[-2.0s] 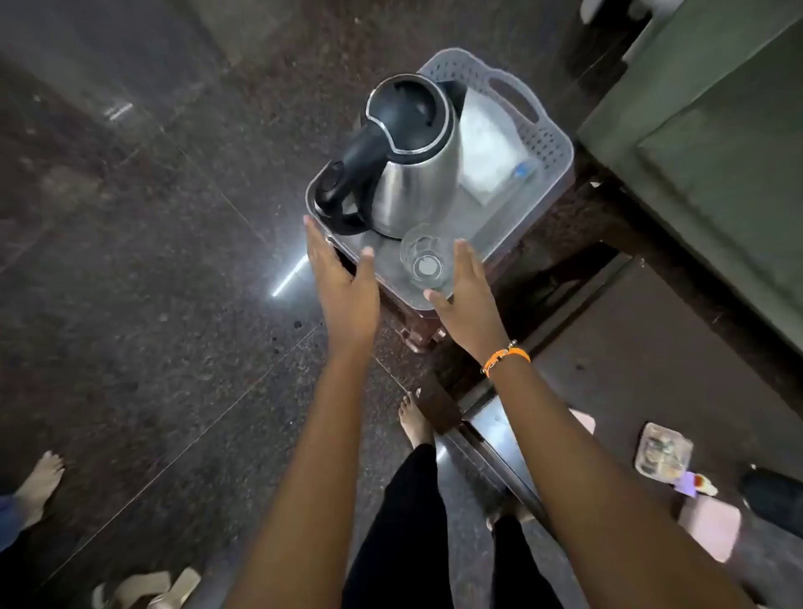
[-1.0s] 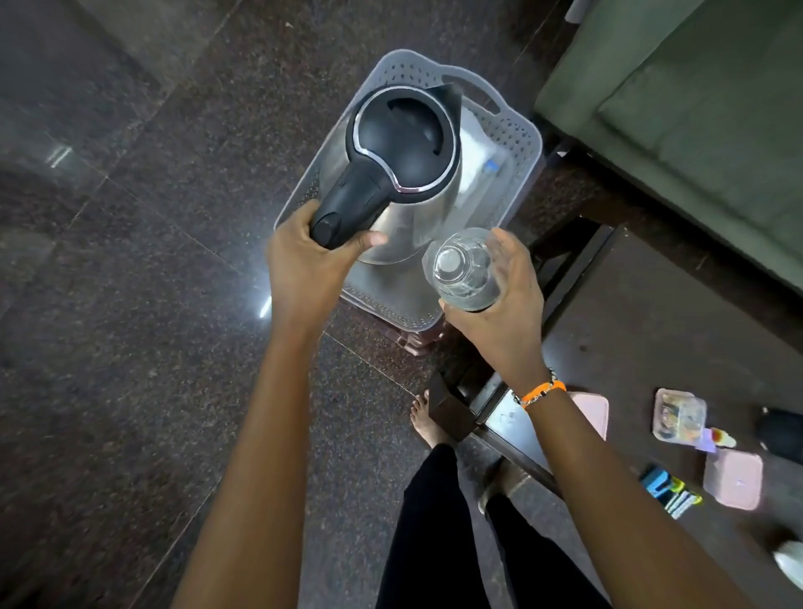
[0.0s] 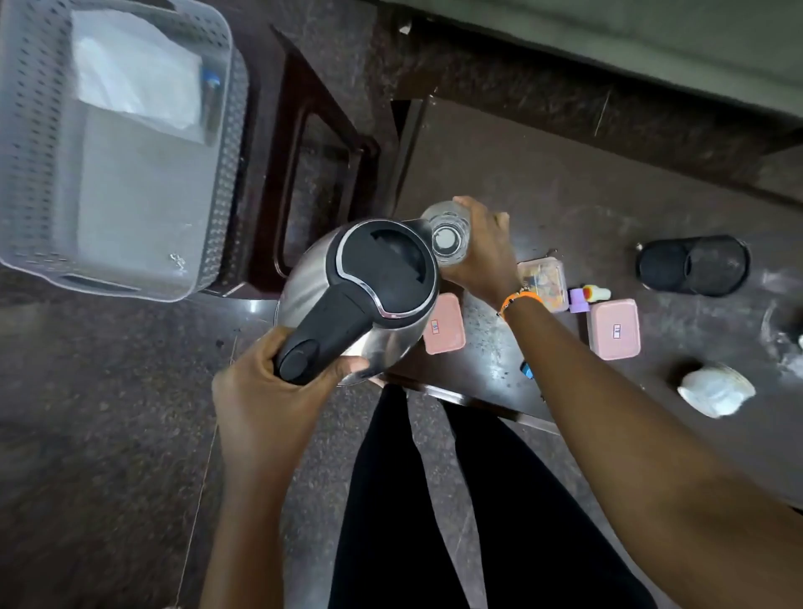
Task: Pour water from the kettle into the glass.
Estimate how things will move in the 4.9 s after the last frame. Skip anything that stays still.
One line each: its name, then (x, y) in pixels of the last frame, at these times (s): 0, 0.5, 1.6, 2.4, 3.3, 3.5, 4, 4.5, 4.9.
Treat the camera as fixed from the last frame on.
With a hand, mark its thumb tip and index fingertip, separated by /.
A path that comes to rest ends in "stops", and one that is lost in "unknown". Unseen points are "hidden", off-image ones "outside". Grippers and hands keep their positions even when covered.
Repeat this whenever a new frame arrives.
steel electric kettle with black lid: (361, 299) (419, 297) (414, 320) (422, 322) (431, 320) (429, 322) (421, 322) stops
left hand: (371, 360)/(310, 378) (429, 355)/(377, 376) (411, 328)/(375, 346) (423, 307)/(386, 332) (434, 302)/(399, 310) (433, 303)/(396, 314) (424, 298)/(385, 328) (428, 293)/(393, 320) (423, 294)/(388, 327)
right hand: (432, 264)/(455, 204) (446, 281)/(462, 215) stops

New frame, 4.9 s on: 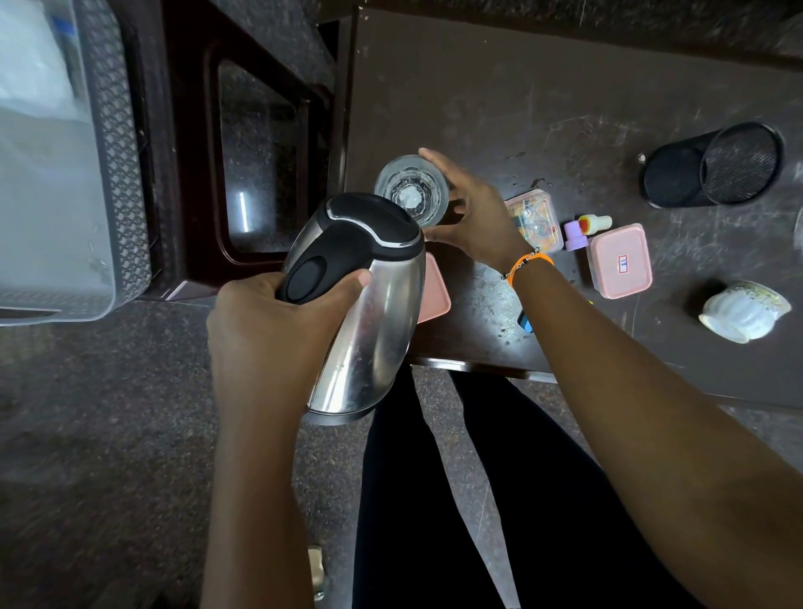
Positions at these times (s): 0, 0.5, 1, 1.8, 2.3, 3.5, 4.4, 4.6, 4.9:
left hand: (364, 267)/(328, 316) (370, 270)/(333, 311) (365, 270)/(330, 318) (366, 259)/(332, 302) stops

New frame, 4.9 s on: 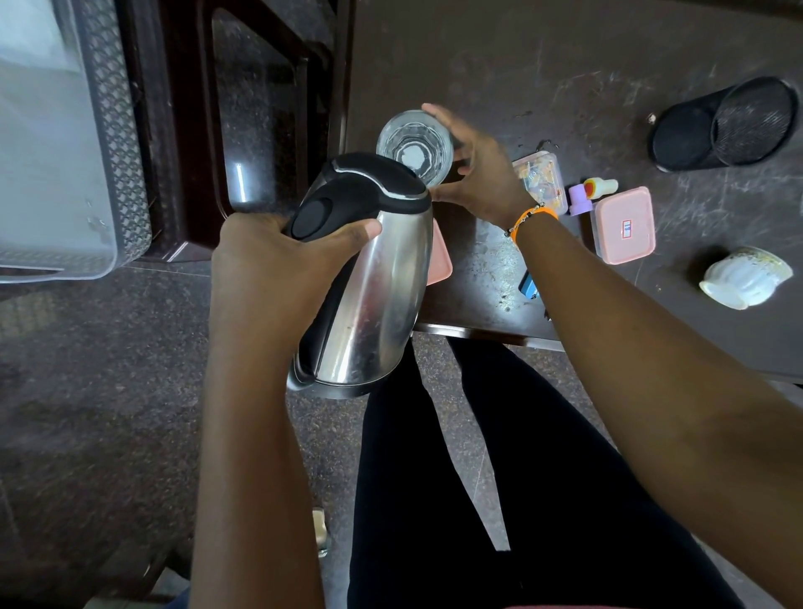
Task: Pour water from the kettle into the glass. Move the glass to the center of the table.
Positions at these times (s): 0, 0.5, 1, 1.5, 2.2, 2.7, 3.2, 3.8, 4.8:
steel electric kettle with black lid: (361, 270) (363, 271) (366, 270) (367, 273) (340, 283) (131, 328) outside outside outside
left hand: (376, 216)/(330, 254) (372, 218)/(328, 259) (375, 216)/(335, 253) (374, 232)/(346, 267) (343, 323)/(301, 349) outside/(61, 486) outside outside (143, 243)/(141, 233)
right hand: (416, 200)/(423, 116) (417, 201)/(422, 117) (417, 198)/(423, 116) (418, 202)/(423, 118) (423, 204)/(433, 108) (261, 242)/(242, 228) (50, 161)/(38, 139) (103, 169)/(93, 137) (227, 178)/(212, 161)

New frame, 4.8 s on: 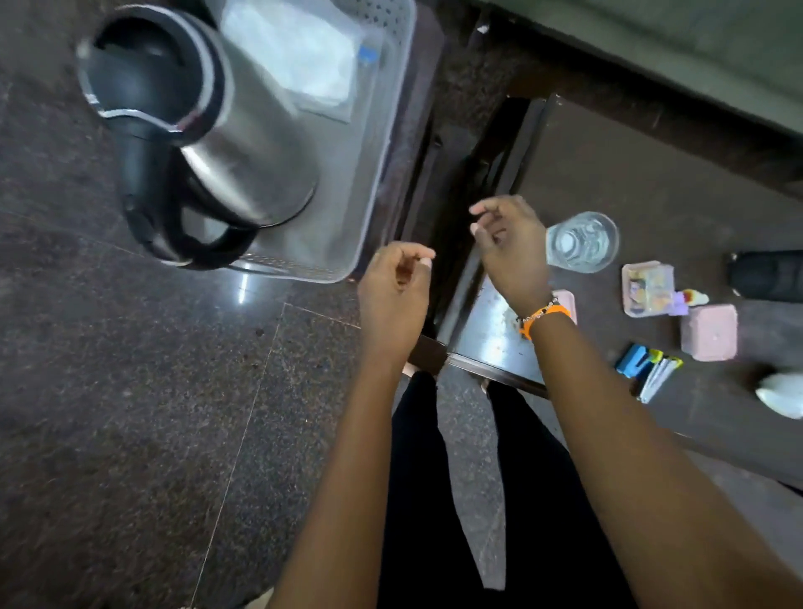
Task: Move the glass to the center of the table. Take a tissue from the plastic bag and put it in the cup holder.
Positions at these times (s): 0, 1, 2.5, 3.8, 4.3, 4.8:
clear drinking glass: (582, 242) (671, 244) (729, 248) stops
clear zip bag with blue seal: (301, 53) hidden hidden (297, 40) (300, 4) (547, 225)
left hand: (422, 264)/(434, 256) (636, 280)/(642, 246) (693, 259)/(701, 225) (329, 179)/(340, 158) (338, 132)/(332, 118) (519, 274)/(513, 247)
right hand: (479, 229)/(472, 215) (671, 265)/(727, 234) (732, 243)/(747, 224) (316, 86)/(355, 65) (368, 94)/(373, 75) (603, 267)/(600, 244)

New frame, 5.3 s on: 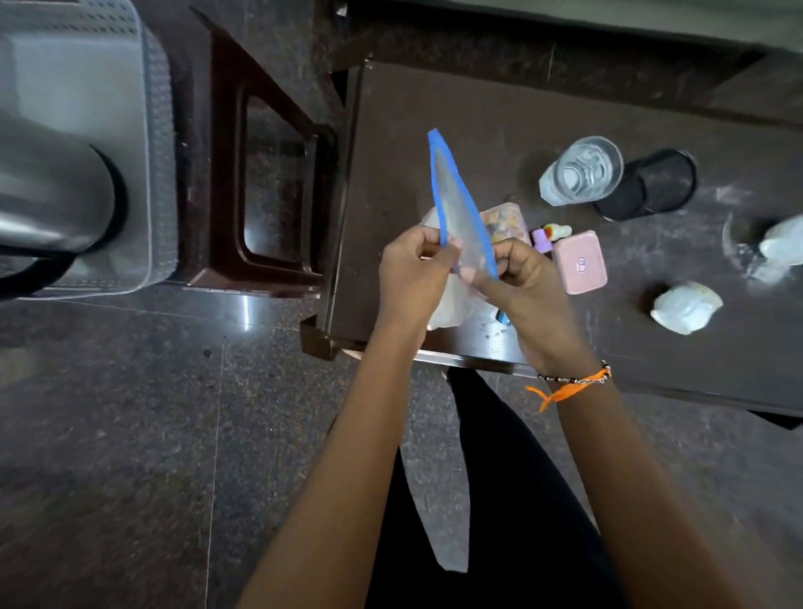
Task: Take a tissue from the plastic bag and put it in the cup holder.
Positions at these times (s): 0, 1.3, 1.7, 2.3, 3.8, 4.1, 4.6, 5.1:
clear zip bag with blue seal: (457, 232) (554, 241) (562, 244) (519, 254) (451, 184) stops
white tissue: hidden hidden hidden (564, 261) (566, 217) (595, 220) (704, 185) (685, 173)
left hand: (454, 246)/(458, 249) (491, 218)/(513, 219) (489, 244)/(516, 240) (482, 266)/(473, 250) (561, 230)/(558, 218) (596, 219)/(599, 207) (634, 207)/(633, 191) (619, 224)/(626, 212)

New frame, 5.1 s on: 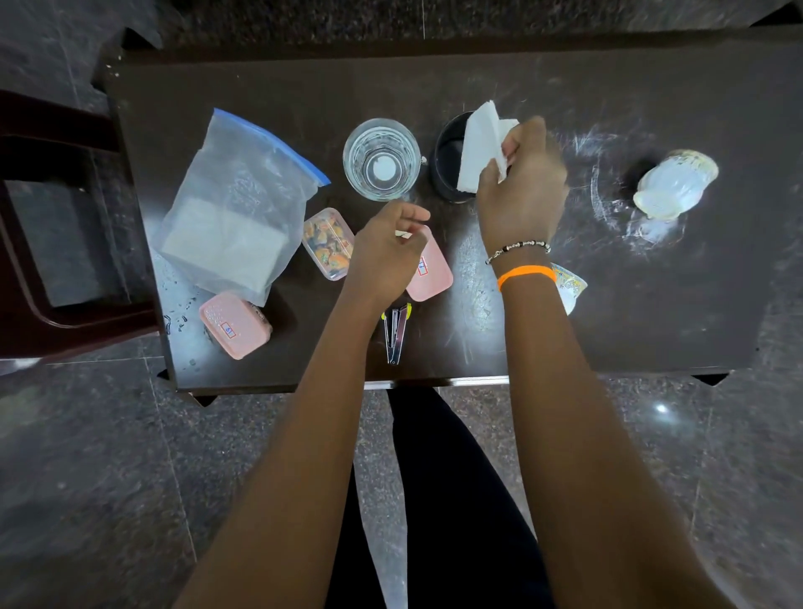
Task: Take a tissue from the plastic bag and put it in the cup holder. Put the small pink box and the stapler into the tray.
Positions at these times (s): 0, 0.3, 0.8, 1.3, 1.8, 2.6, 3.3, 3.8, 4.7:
white tissue: (484, 148) (468, 151) stops
small pink box: (428, 266) (428, 266) (428, 266) (420, 258) (419, 255) (422, 254) (174, 305) outside outside
small clear box with pink lid: (330, 244) (330, 244) (330, 244) (330, 244) (334, 240) (334, 259) (90, 360) outside outside
left hand: (419, 227)/(426, 210) (415, 238)/(423, 225) (404, 253)/(408, 244) (339, 282)/(334, 288) (348, 255)/(332, 258) (355, 276)/(313, 260) (136, 360)/(115, 346) outside outside
right hand: (503, 166)/(512, 145) (482, 160)/(493, 145) (492, 170)/(488, 155) (422, 273)/(435, 242) (401, 276)/(434, 263) (406, 268)/(441, 272) (155, 327)/(157, 309) outside outside

